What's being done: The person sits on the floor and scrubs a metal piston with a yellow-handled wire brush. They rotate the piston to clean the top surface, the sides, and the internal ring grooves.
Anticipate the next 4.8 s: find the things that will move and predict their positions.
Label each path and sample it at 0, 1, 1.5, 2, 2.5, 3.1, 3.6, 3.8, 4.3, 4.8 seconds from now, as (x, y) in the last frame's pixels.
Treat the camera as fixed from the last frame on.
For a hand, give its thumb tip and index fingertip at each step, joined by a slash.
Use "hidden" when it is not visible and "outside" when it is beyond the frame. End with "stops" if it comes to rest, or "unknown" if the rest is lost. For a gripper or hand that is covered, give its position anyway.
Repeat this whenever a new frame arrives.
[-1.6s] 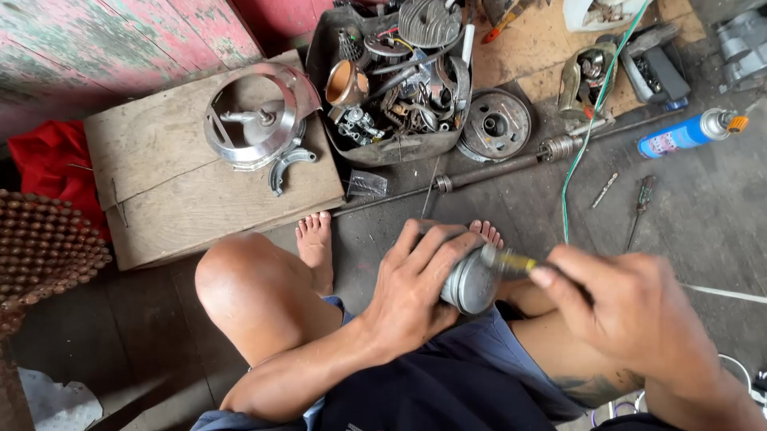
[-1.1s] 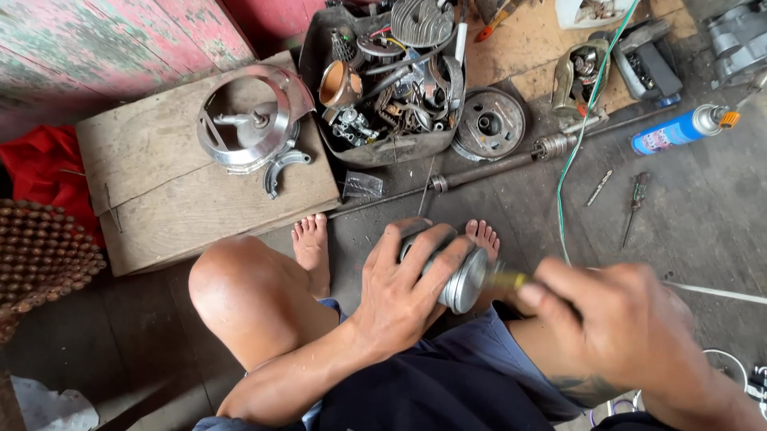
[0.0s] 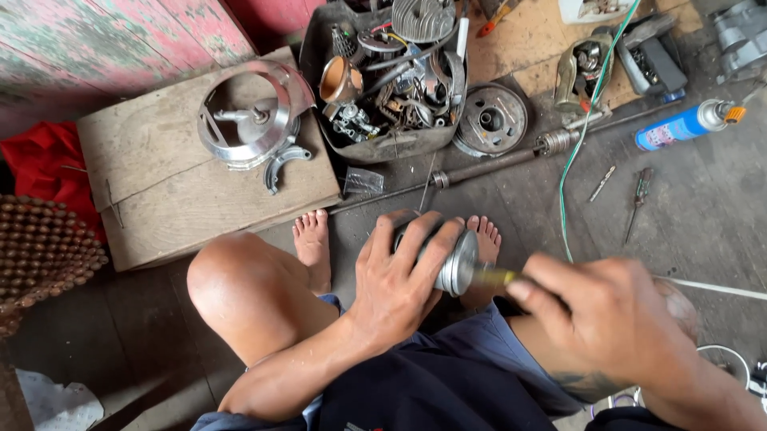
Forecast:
silver metal piston: (448, 257) (457, 262) (457, 276) (455, 267) (455, 261) (449, 256) (454, 258) (457, 259) (460, 271) (459, 273)
yellow-handled wire brush: (506, 278) (502, 282) (501, 280) (510, 276) (517, 259) (508, 283) (516, 251) (516, 262) (513, 299) (528, 265)
left hand: (440, 267)/(455, 221) (453, 289)/(461, 225) (456, 319)/(474, 250) (461, 306)/(473, 234) (462, 298)/(471, 226) (458, 292)/(465, 223) (467, 295)/(474, 224) (474, 290)/(470, 224) (484, 284)/(469, 229) (482, 282)/(469, 232)
right hand: (516, 290)/(543, 295) (510, 293)/(540, 298) (510, 293)/(537, 296) (521, 288)/(545, 292) (529, 272)/(548, 275) (519, 293)/(544, 303) (530, 262)/(551, 272) (532, 271)/(552, 282) (525, 300)/(553, 315) (542, 277)/(564, 286)

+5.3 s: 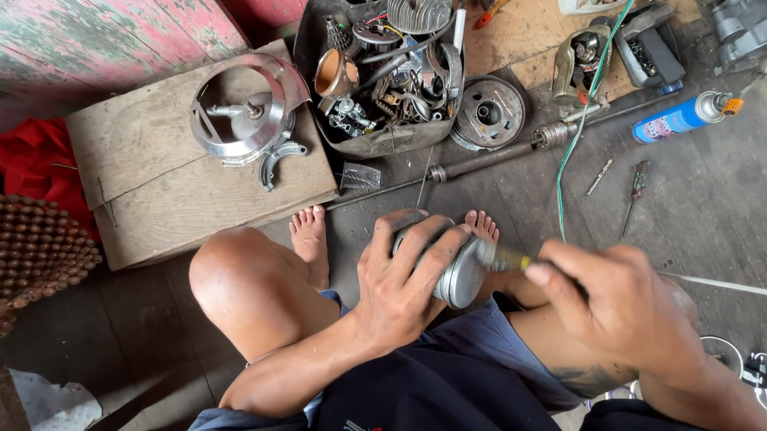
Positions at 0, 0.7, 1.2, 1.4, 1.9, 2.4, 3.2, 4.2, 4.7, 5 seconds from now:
silver metal piston: (453, 269) (455, 270) (455, 266) (451, 259) (450, 256) (449, 254) (459, 262) (445, 252) stops
yellow-handled wire brush: (523, 262) (523, 271) (524, 266) (522, 259) (511, 284) (514, 249) (518, 246) (522, 270) (503, 280) (494, 297)
left hand: (455, 265)/(462, 226) (451, 269)/(460, 231) (450, 256)/(468, 231) (451, 252)/(466, 226) (445, 246)/(464, 225) (446, 251)/(462, 218) (438, 272)/(465, 220) (445, 223)/(445, 231) (405, 204)/(465, 233) (409, 209)/(451, 255)
right hand: (535, 274)/(557, 288) (535, 282)/(557, 295) (538, 277)/(559, 284) (537, 267)/(559, 278) (519, 292)/(549, 301) (526, 260)/(553, 272) (532, 257)/(556, 266) (544, 286)/(538, 269) (530, 294)/(511, 297) (512, 309)/(509, 308)

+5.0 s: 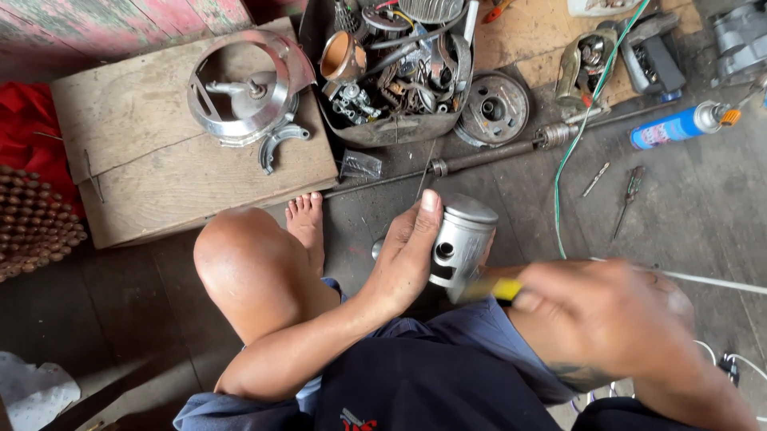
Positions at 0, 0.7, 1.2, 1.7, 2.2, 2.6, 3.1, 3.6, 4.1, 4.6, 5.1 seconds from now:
silver metal piston: (459, 241) (439, 214) (421, 208) (427, 209) (433, 209) (437, 207) (436, 209) (439, 212) (434, 210) (425, 211) (424, 212)
yellow-handled wire brush: (505, 289) (538, 257) (509, 256) (493, 272) (501, 262) (513, 247) (497, 265) (503, 263) (510, 261) (509, 267) (511, 267)
left hand: (432, 194)/(469, 244) (411, 189)/(455, 186) (393, 199)/(423, 175) (392, 194)/(442, 183) (388, 191)/(439, 175) (392, 191)/(448, 178) (394, 193)/(444, 180) (398, 200)/(436, 172) (396, 203)/(426, 171) (388, 214)/(415, 170) (387, 219)/(413, 169)
right hand: (522, 302)/(519, 300) (559, 266)/(560, 280) (526, 272)/(532, 278) (508, 283)/(524, 293) (513, 275)/(527, 283) (530, 262)/(535, 266) (511, 279)/(527, 287) (516, 278)/(529, 283) (527, 276)/(535, 283) stops

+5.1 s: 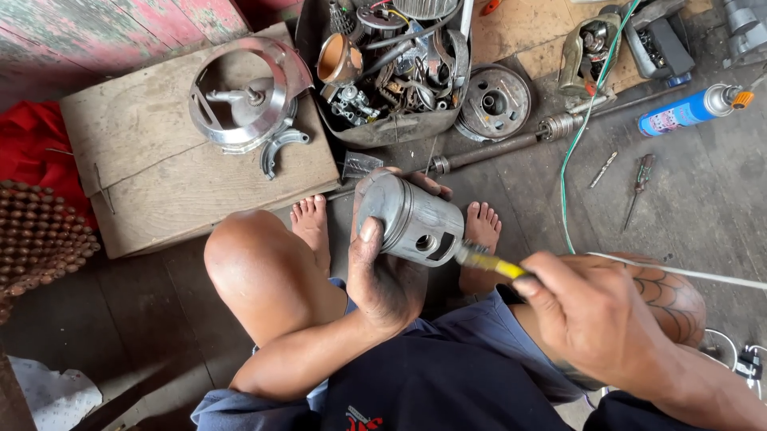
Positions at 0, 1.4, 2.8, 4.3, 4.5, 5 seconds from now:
silver metal piston: (411, 219) (428, 208) (434, 208) (447, 223) stops
yellow-handled wire brush: (507, 269) (499, 272) (516, 259) (518, 250) (508, 258) (518, 247)
left hand: (373, 228)/(399, 176) (387, 209)/(420, 171) (452, 213)/(422, 193) (429, 229)/(428, 193) (419, 217)/(437, 185) (407, 206)/(445, 189)
right hand: (523, 282)/(536, 288) (515, 283)/(527, 288) (535, 276)/(542, 280) (533, 271)/(537, 268) (524, 277)/(533, 284) (533, 266)/(539, 269)

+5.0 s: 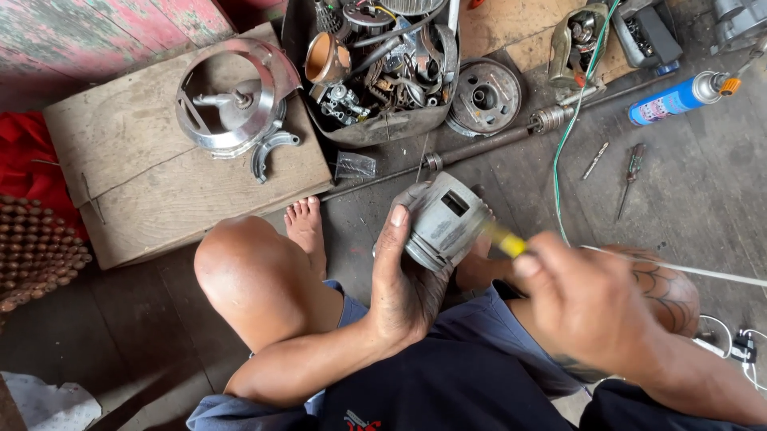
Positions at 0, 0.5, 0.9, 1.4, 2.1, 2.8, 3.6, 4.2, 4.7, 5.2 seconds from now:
silver metal piston: (443, 223) (448, 223) (447, 223) (452, 226) (454, 226) (459, 230) (436, 221) (428, 216) (438, 221) (439, 218)
yellow-handled wire brush: (512, 245) (501, 257) (504, 256) (504, 256) (511, 247) (527, 235) (519, 229) (522, 230) (526, 230) (514, 246)
left hand: (399, 210)/(436, 190) (405, 206)/(450, 191) (404, 204)/(445, 191) (413, 215)/(453, 189) (417, 216)/(446, 189) (422, 214)/(447, 196) (405, 221)/(411, 191) (389, 212)/(405, 186) (402, 215)/(417, 190) (399, 210)/(418, 189)
right hand: (527, 264)/(534, 267) (514, 277)/(523, 280) (518, 275)/(528, 281) (515, 273)/(525, 275) (523, 267)/(531, 270) (544, 251)/(547, 258) (537, 246)/(541, 254) (537, 250)/(542, 251) (539, 251)/(544, 252) (533, 264)/(540, 270)

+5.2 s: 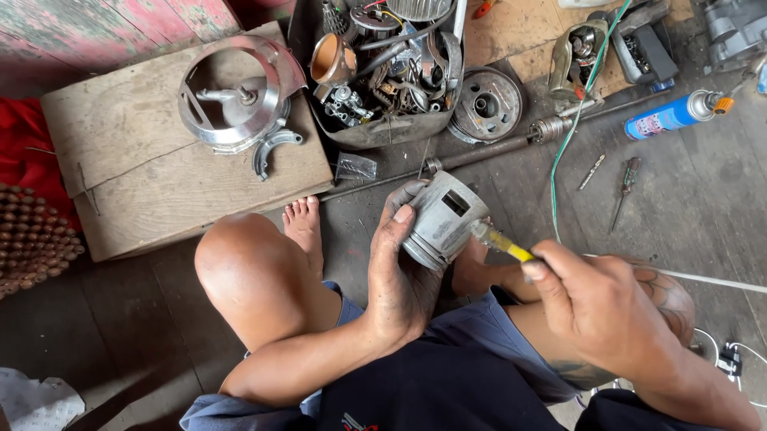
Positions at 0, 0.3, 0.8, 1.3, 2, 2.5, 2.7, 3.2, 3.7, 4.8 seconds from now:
silver metal piston: (445, 220) (448, 222) (449, 224) (449, 221) (454, 223) (461, 234) (454, 229) (440, 227) (442, 234) (452, 237)
yellow-handled wire brush: (516, 251) (525, 244) (523, 236) (521, 235) (523, 241) (583, 236) (566, 252) (558, 257) (553, 260) (567, 246)
left hand: (406, 211)/(424, 191) (413, 213)/(425, 192) (418, 216)/(429, 195) (415, 211)/(431, 195) (422, 206)/(441, 194) (431, 210)/(470, 193) (451, 225)/(450, 193) (461, 250)/(434, 186) (471, 260)/(435, 192) (488, 260)/(443, 197)
right hand: (535, 269)/(541, 276) (541, 262)/(553, 276) (539, 255)/(546, 261) (535, 254)/(543, 263) (537, 262)/(552, 270) (605, 261)/(573, 250) (586, 273)/(559, 265) (576, 270)/(560, 275) (566, 274)/(557, 281) (580, 265)/(572, 274)

